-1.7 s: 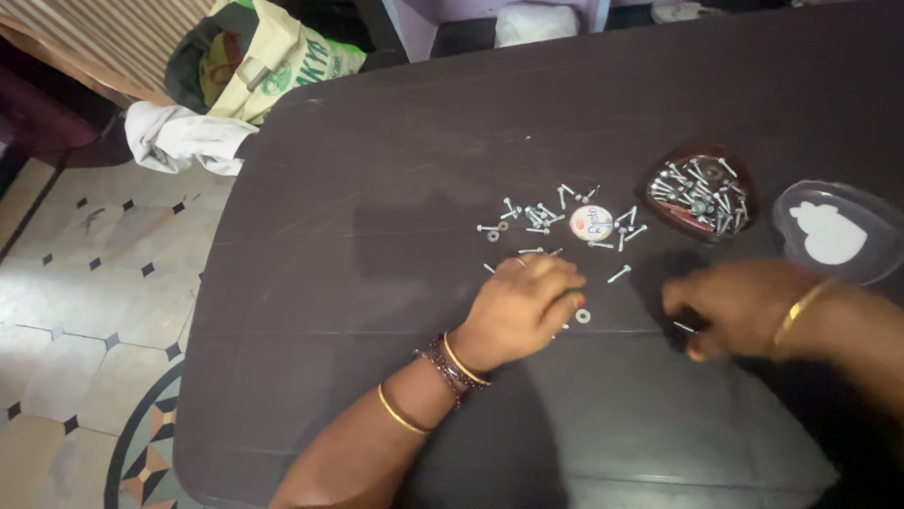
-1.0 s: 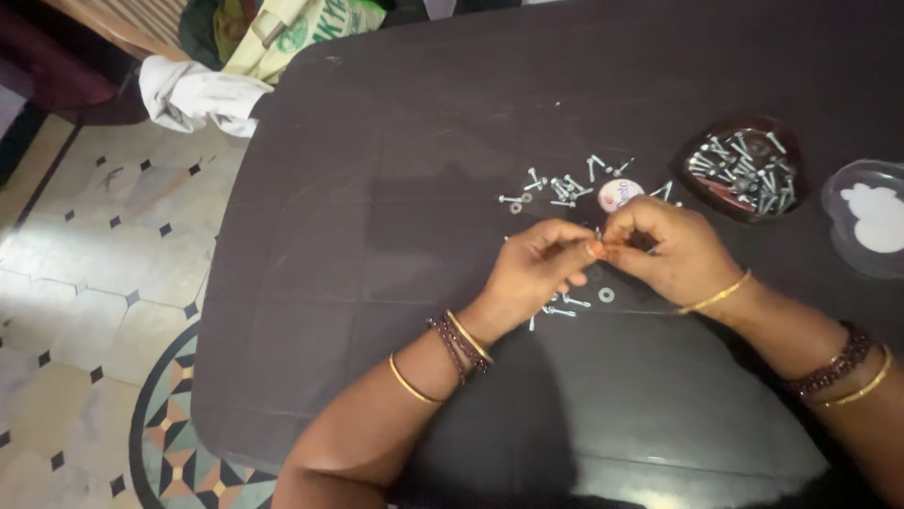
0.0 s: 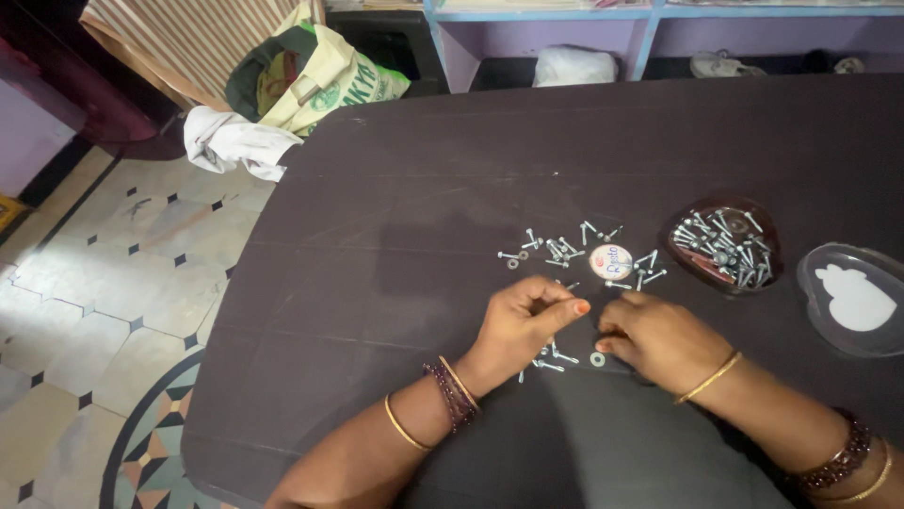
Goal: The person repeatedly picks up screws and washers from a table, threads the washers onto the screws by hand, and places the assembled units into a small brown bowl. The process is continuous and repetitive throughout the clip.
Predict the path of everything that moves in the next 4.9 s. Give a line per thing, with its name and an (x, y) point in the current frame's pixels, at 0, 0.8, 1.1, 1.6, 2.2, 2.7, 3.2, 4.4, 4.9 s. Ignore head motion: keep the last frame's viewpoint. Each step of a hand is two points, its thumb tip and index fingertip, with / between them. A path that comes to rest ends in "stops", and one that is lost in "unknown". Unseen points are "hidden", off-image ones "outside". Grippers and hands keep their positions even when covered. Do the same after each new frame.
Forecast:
silver screw: (571, 287) (589, 308) (587, 304) (590, 305) (587, 304) (590, 313) (592, 307) stops
left hand: (580, 305)/(572, 307) (584, 317)/(582, 309) (576, 313)/(571, 303) (579, 307)/(580, 302) (579, 308)/(583, 313) (584, 318)/(587, 318) (577, 310)/(580, 310) stops
right hand: (598, 347)/(606, 327) (613, 310)/(591, 298) (613, 308)/(590, 296) (602, 314)/(590, 297) (602, 313)/(594, 294) (599, 311)/(607, 312) (612, 309)/(604, 291) (607, 321)/(601, 297) (610, 310)/(600, 293)

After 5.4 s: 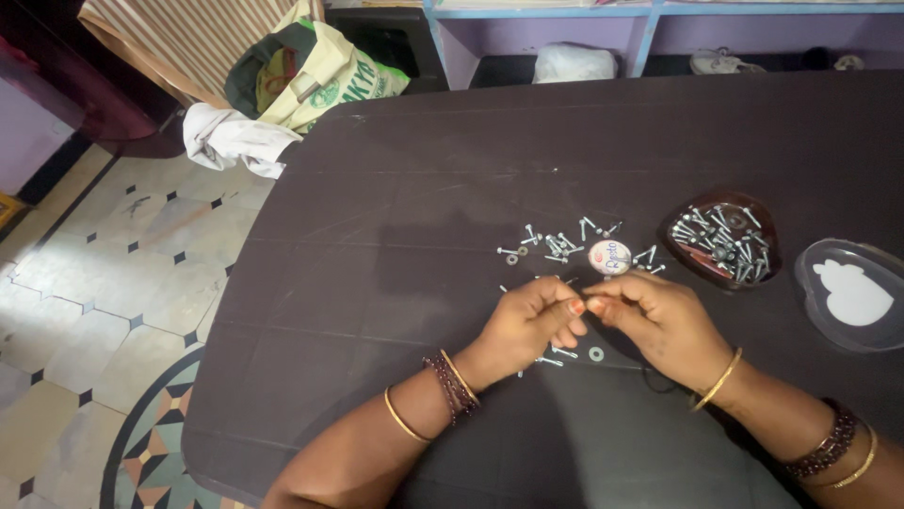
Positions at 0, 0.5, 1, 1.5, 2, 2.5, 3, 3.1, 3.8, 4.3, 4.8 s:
right hand: (599, 306)/(592, 296) (594, 313)/(588, 299) (590, 317)/(584, 297) (588, 322)/(587, 300) (594, 306)/(585, 316) (587, 321)/(583, 291) (597, 300)/(590, 302) (594, 312)/(590, 296) (590, 318)/(585, 299) (592, 306)/(589, 316) (591, 312)/(587, 327)

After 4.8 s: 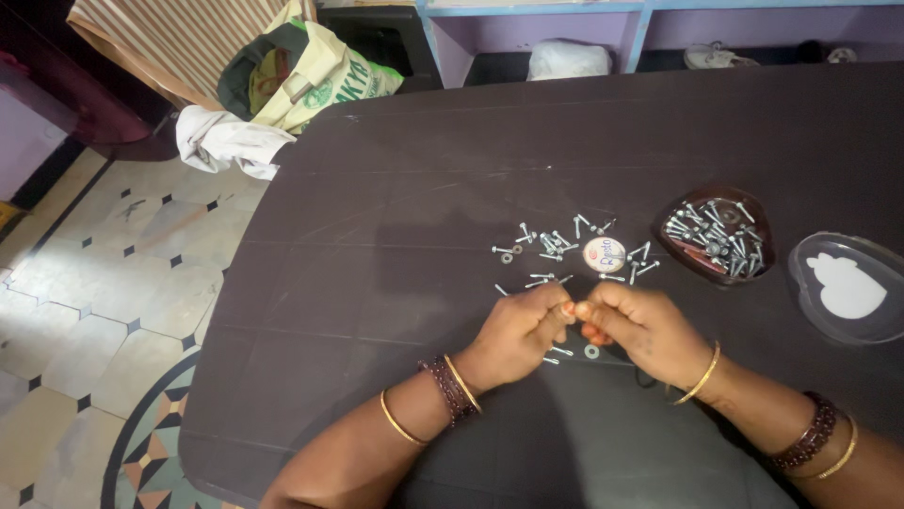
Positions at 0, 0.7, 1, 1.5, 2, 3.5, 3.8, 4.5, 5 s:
silver screw: (575, 310) (580, 301) (582, 300) (579, 299) (588, 313) (765, 191) (758, 202) hidden hidden
dark metal washer: hidden (574, 299) (572, 300) (570, 297) (587, 313) (758, 187) (751, 198) hidden hidden
left hand: (569, 308)/(564, 318) (562, 294)/(564, 303) (575, 307)/(579, 291) (569, 306)/(576, 286) (578, 320)/(592, 301) (586, 319)/(588, 299) (594, 388)/(591, 364) (600, 371)/(593, 365) (564, 307)/(568, 291)
right hand: (586, 310)/(582, 325) (582, 310)/(589, 300) (592, 310)/(595, 304) (592, 316)/(595, 297) (602, 314)/(597, 324) (788, 209)/(789, 202) (766, 213)/(780, 210) (745, 218)/(748, 218) (642, 307)/(634, 296)

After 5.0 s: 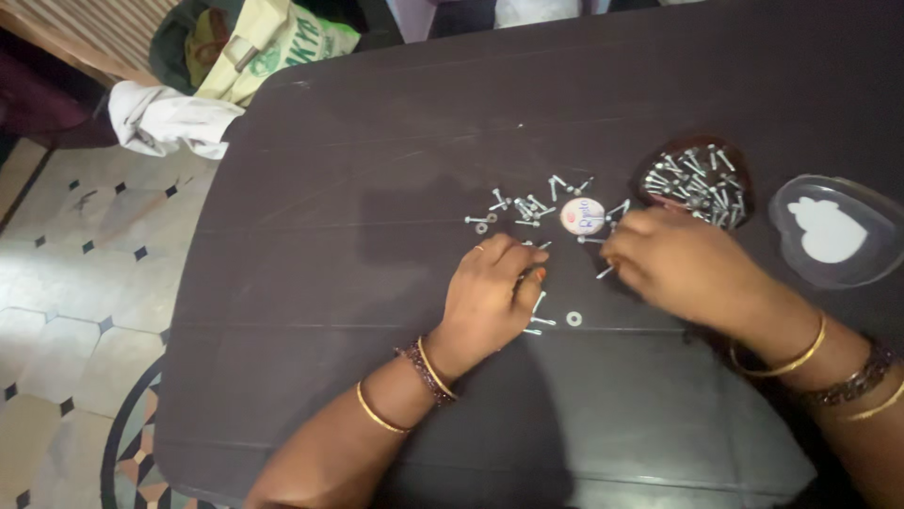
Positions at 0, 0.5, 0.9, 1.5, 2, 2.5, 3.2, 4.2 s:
silver screw: (605, 271) (556, 273) (565, 302) (570, 296) (579, 302) (580, 317) (589, 310) hidden
small silver washer: hidden hidden (599, 282) (593, 301) (588, 303) (590, 305) (594, 309) hidden
left hand: (540, 272)/(542, 255) (542, 290)/(559, 259) (549, 305)/(566, 295) (561, 306)/(571, 282) (580, 315)/(569, 300) (576, 329)/(577, 317) (598, 338)/(587, 303) (574, 323)/(586, 306)
right hand: (620, 265)/(611, 254) (603, 283)/(580, 260) (613, 287)/(596, 268) (609, 294)/(597, 288) (601, 312)/(596, 304) (603, 315)/(599, 324) (605, 321)/(602, 301) (722, 228)/(710, 215)

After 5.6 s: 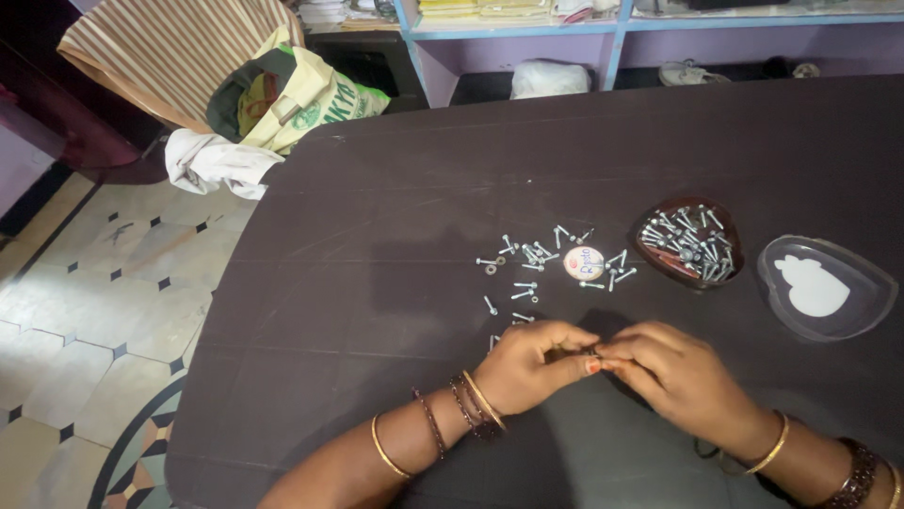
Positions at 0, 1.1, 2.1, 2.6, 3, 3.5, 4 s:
silver screw: (593, 352) (592, 356) (595, 357) (593, 360) (597, 374) (595, 363) (591, 356)
dark metal washer: (596, 352) (595, 356) (591, 355) (594, 360) (600, 374) (596, 363) (591, 356)
left hand: (589, 364)/(592, 347) (591, 368)/(597, 343) (589, 366)/(593, 344) (591, 371)/(593, 352) (595, 386)/(605, 366) (589, 371)/(593, 353) (586, 363)/(588, 346)
right hand: (609, 371)/(605, 353) (608, 361)/(602, 368) (613, 380)/(612, 362) (612, 372)/(612, 357) (613, 377)/(607, 392) (613, 377)/(613, 367) (610, 376)/(610, 357)

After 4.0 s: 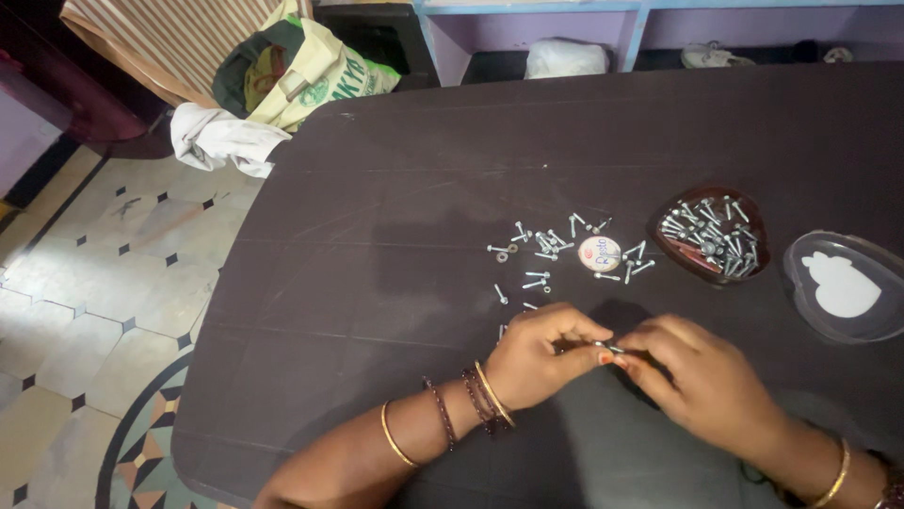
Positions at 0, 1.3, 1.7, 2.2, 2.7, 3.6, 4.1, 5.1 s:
silver screw: (609, 346) (609, 355) (607, 344) (607, 349) (607, 359) (608, 365) (605, 357) (612, 354)
left hand: (603, 354)/(606, 336) (610, 368)/(609, 349) (607, 358)/(609, 339) (609, 362)/(608, 345) (614, 373)/(615, 357) (614, 381)/(618, 363) (610, 371)/(611, 355) (609, 359)/(606, 345)
right hand: (628, 368)/(628, 348) (630, 369)/(628, 357) (631, 363)/(629, 346) (628, 359)/(626, 358) (631, 363)/(618, 371) (631, 363)/(622, 376) (628, 369)/(631, 361) (625, 372)/(625, 355)

